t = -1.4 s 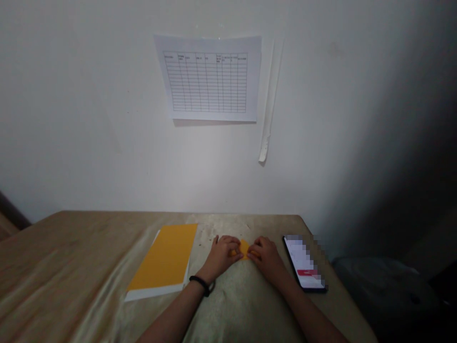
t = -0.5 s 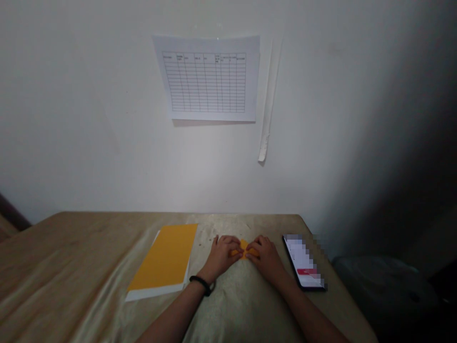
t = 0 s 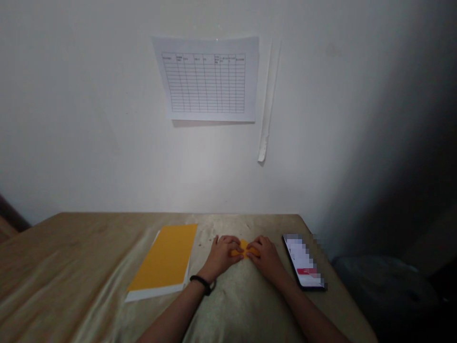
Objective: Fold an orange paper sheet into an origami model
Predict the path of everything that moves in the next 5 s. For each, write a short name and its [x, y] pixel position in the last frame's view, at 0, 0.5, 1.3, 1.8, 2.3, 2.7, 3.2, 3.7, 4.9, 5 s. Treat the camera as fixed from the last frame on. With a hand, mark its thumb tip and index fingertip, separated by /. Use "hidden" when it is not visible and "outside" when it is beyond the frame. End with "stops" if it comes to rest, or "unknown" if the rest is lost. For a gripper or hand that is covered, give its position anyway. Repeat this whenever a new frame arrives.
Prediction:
right hand: [249, 254]/[247, 250] [254, 252]/[250, 244] [256, 253]/[252, 252] [255, 260]/[250, 260] [255, 255]/[251, 255] [256, 252]/[252, 251] [256, 251]/[252, 250] [259, 243]/[256, 241] [256, 252]/[252, 252] [256, 256]/[251, 256]

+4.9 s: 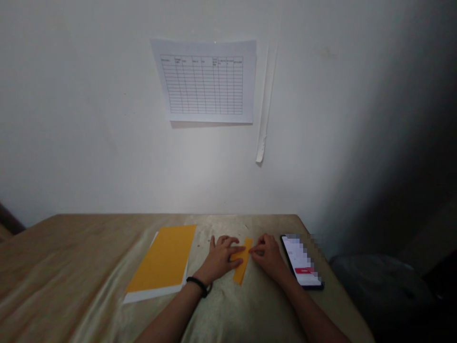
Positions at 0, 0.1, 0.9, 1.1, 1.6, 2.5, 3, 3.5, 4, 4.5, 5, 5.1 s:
right hand: [255, 252]/[251, 252] [254, 256]/[249, 256] [249, 278]/[243, 276] [248, 284]/[240, 281] [251, 264]/[245, 264] [252, 253]/[250, 255] [246, 259]/[245, 261] [251, 252]/[249, 253] [250, 254]/[249, 255] [248, 263]/[247, 264] [246, 274]/[245, 275] [247, 269]/[246, 271]

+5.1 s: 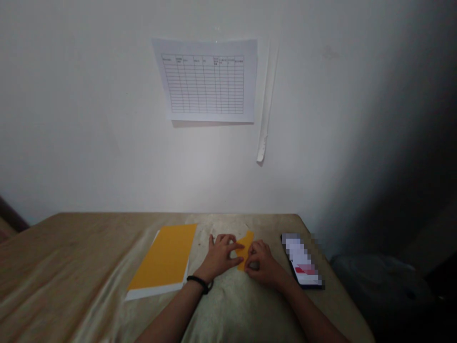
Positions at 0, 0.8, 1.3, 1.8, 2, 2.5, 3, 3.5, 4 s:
right hand: [247, 268]/[246, 270] [248, 262]/[247, 262] [253, 251]/[251, 252] [255, 251]/[253, 253] [251, 256]/[250, 258] [258, 246]/[257, 248] [261, 246]/[260, 248] [251, 254]/[250, 256] [263, 247]/[262, 251]

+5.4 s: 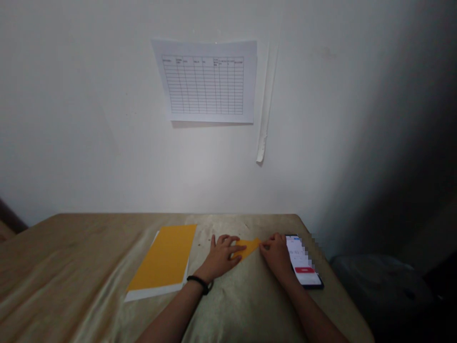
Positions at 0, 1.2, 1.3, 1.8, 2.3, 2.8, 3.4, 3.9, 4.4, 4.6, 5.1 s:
small folded orange paper: [246, 249] [245, 253] [245, 253] [245, 254] [245, 254] [244, 254] [244, 252] [244, 248] [242, 243] [239, 236] [247, 237]
left hand: [241, 259]/[247, 249] [241, 263]/[247, 248] [241, 263]/[247, 248] [242, 263]/[248, 249] [242, 263]/[247, 249] [245, 264]/[246, 250] [242, 263]/[246, 248] [239, 263]/[242, 248] [232, 252]/[235, 248] [232, 246]/[233, 247] [243, 253]/[245, 255]
right hand: [262, 243]/[261, 245] [254, 248]/[252, 248] [254, 248]/[252, 249] [252, 253]/[251, 254] [250, 270]/[249, 268] [254, 252]/[253, 251] [260, 243]/[255, 239] [261, 245]/[259, 237] [258, 247]/[256, 241] [258, 246]/[257, 247] [246, 248]/[243, 245]

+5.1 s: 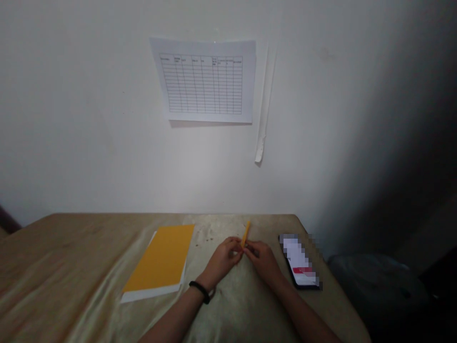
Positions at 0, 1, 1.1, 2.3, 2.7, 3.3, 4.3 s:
small folded orange paper: [245, 237] [245, 246] stops
left hand: [241, 253]/[243, 255] [247, 251]/[245, 249] [247, 252]/[245, 248] [240, 251]/[242, 240] [237, 246]/[240, 242] [232, 245]/[236, 242] [232, 244]/[234, 243]
right hand: [244, 249]/[241, 245] [246, 245]/[244, 244] [246, 245]/[244, 244] [252, 246]/[248, 240] [254, 247]/[249, 242] [257, 243]/[252, 240] [254, 243]/[254, 244]

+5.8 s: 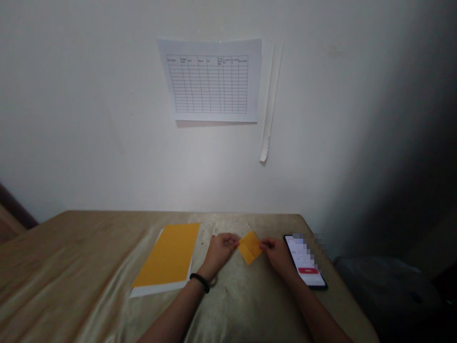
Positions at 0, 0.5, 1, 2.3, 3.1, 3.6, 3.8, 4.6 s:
left hand: [239, 243]/[240, 244] [237, 245]/[241, 245] [246, 257]/[242, 246] [249, 259]/[249, 253] stops
right hand: [261, 245]/[258, 245] [260, 247]/[256, 245] [254, 253]/[252, 250] [260, 248]/[257, 248] [258, 252]/[254, 250] [259, 252]/[254, 248] [257, 254]/[255, 254] [262, 249]/[260, 249]

